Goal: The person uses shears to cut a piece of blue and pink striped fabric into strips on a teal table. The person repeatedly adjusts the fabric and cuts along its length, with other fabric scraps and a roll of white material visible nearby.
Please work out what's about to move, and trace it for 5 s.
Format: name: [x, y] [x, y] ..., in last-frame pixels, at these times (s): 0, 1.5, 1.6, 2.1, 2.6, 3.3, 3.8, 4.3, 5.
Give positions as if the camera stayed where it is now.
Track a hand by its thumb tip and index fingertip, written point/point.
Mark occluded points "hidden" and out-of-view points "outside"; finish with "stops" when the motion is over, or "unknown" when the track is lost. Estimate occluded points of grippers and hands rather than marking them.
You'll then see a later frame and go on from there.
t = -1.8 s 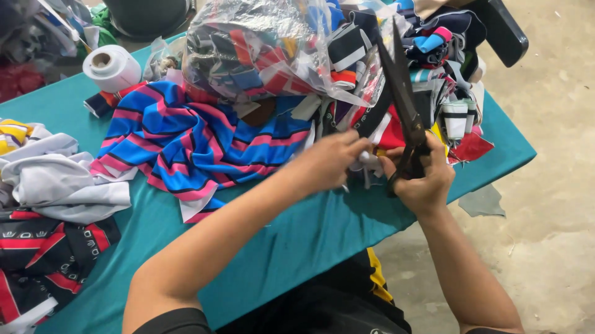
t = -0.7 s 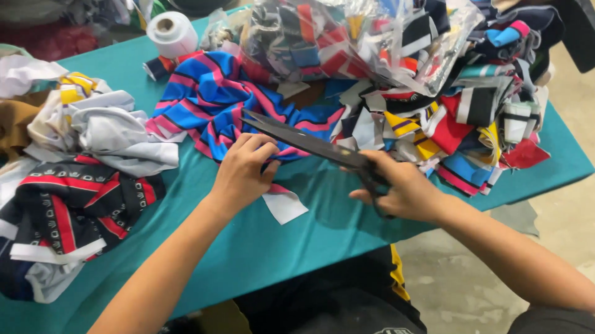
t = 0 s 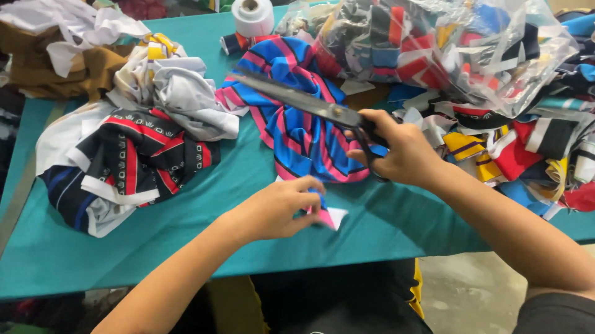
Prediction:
black-handled shears: [330, 111] [328, 110] [328, 109] [336, 99] [328, 124] [350, 115] [339, 119] [338, 132] [328, 153]
blue and pink striped fabric: [297, 121] [307, 118] [308, 117] [308, 116] [311, 108] stops
left hand: [317, 217]/[308, 213] [303, 123]/[276, 80] [297, 123]/[289, 95] [299, 131]/[311, 127] [306, 128]/[306, 111] [292, 118]/[288, 91] [293, 125]/[306, 117] [294, 123]/[300, 107] [296, 123]/[303, 116]
right hand: [347, 155]/[354, 116] [346, 145]/[352, 114] [345, 144]/[352, 116] [351, 138]/[360, 108] [336, 159]/[343, 124] [346, 166]/[348, 126] [341, 172]/[338, 120] [373, 162]/[329, 137] [351, 185]/[326, 152]

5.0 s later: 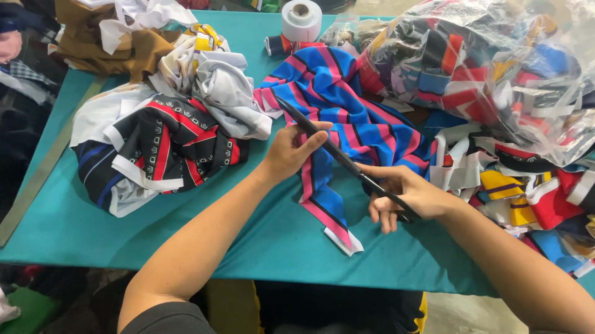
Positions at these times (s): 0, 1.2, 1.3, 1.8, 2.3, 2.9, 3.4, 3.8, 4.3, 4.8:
black-handled shears: [353, 169] [368, 172] [371, 173] [389, 171] [373, 172] [350, 180] stops
left hand: [324, 135]/[331, 128] [309, 131]/[308, 102] [307, 128]/[307, 99] [301, 125]/[299, 92] [310, 130]/[303, 94] [313, 136]/[302, 90] [319, 130]/[308, 90] [311, 128]/[301, 90] [321, 136]/[305, 87] [319, 129]/[301, 82]
right hand: [374, 206]/[350, 167] [426, 199]/[361, 178] [430, 191]/[368, 176] [450, 181]/[394, 193] [428, 180]/[374, 195] [376, 212]/[341, 196] [372, 213]/[344, 198] [375, 212]/[341, 196] [374, 220]/[341, 200] [372, 214]/[340, 188]

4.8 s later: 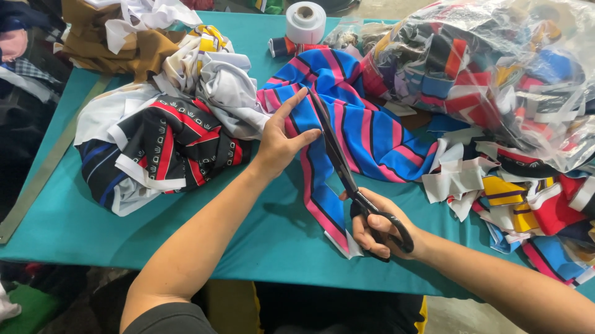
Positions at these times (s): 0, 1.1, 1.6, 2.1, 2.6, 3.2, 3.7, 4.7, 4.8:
left hand: [320, 131]/[302, 85] [326, 138]/[303, 87] [328, 141]/[305, 87] [329, 143]/[305, 87] [327, 143]/[305, 88] [317, 127]/[304, 88] [321, 138]/[303, 88] stops
right hand: [371, 217]/[339, 191] [361, 218]/[342, 194] [363, 219]/[342, 195] [362, 219]/[343, 196] [356, 220]/[342, 198] [351, 221]/[340, 198] [356, 221]/[342, 198] [351, 222]/[341, 199] [351, 222]/[341, 198]

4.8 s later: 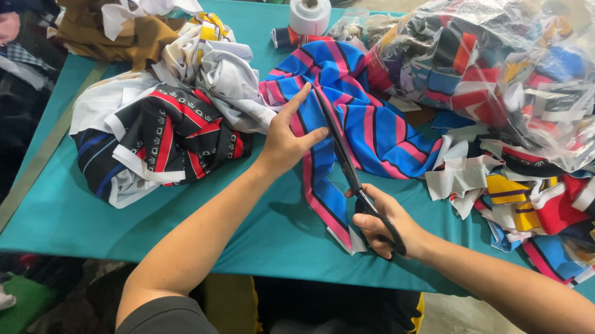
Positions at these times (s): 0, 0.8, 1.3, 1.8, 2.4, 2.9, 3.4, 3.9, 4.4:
black-handled shears: [351, 178] [358, 181] [441, 137] [368, 111] [495, 73] [384, 109] [401, 98] [403, 102] [423, 98]
left hand: [326, 130]/[307, 80] [288, 101]/[296, 87] [298, 109]/[308, 96] [306, 123]/[319, 105] [330, 161]/[346, 136] [319, 184]/[335, 134] [297, 157]/[320, 154] [316, 131]/[316, 123] [328, 109]/[311, 99]
right hand: [354, 219]/[344, 194] [357, 221]/[350, 191] [425, 201]/[454, 150] [377, 158]/[391, 115] [461, 123]/[514, 83] [387, 151]/[407, 110] [396, 143]/[421, 105] [393, 146]/[419, 106] [399, 143]/[439, 102]

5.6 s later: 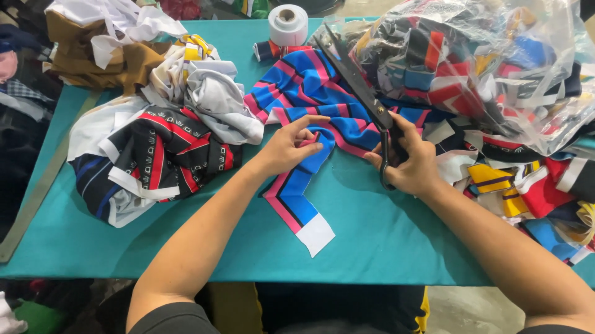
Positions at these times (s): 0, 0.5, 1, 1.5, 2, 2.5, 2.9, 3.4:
black-handled shears: [376, 110] [362, 117] [355, 121] stops
left hand: [318, 147]/[328, 119] [317, 156]/[332, 120] [324, 146]/[332, 139] [324, 148]/[331, 142] stops
right hand: [366, 155]/[387, 113] [365, 159]/[379, 117] [364, 160]/[373, 119] [364, 163]/[371, 121] stops

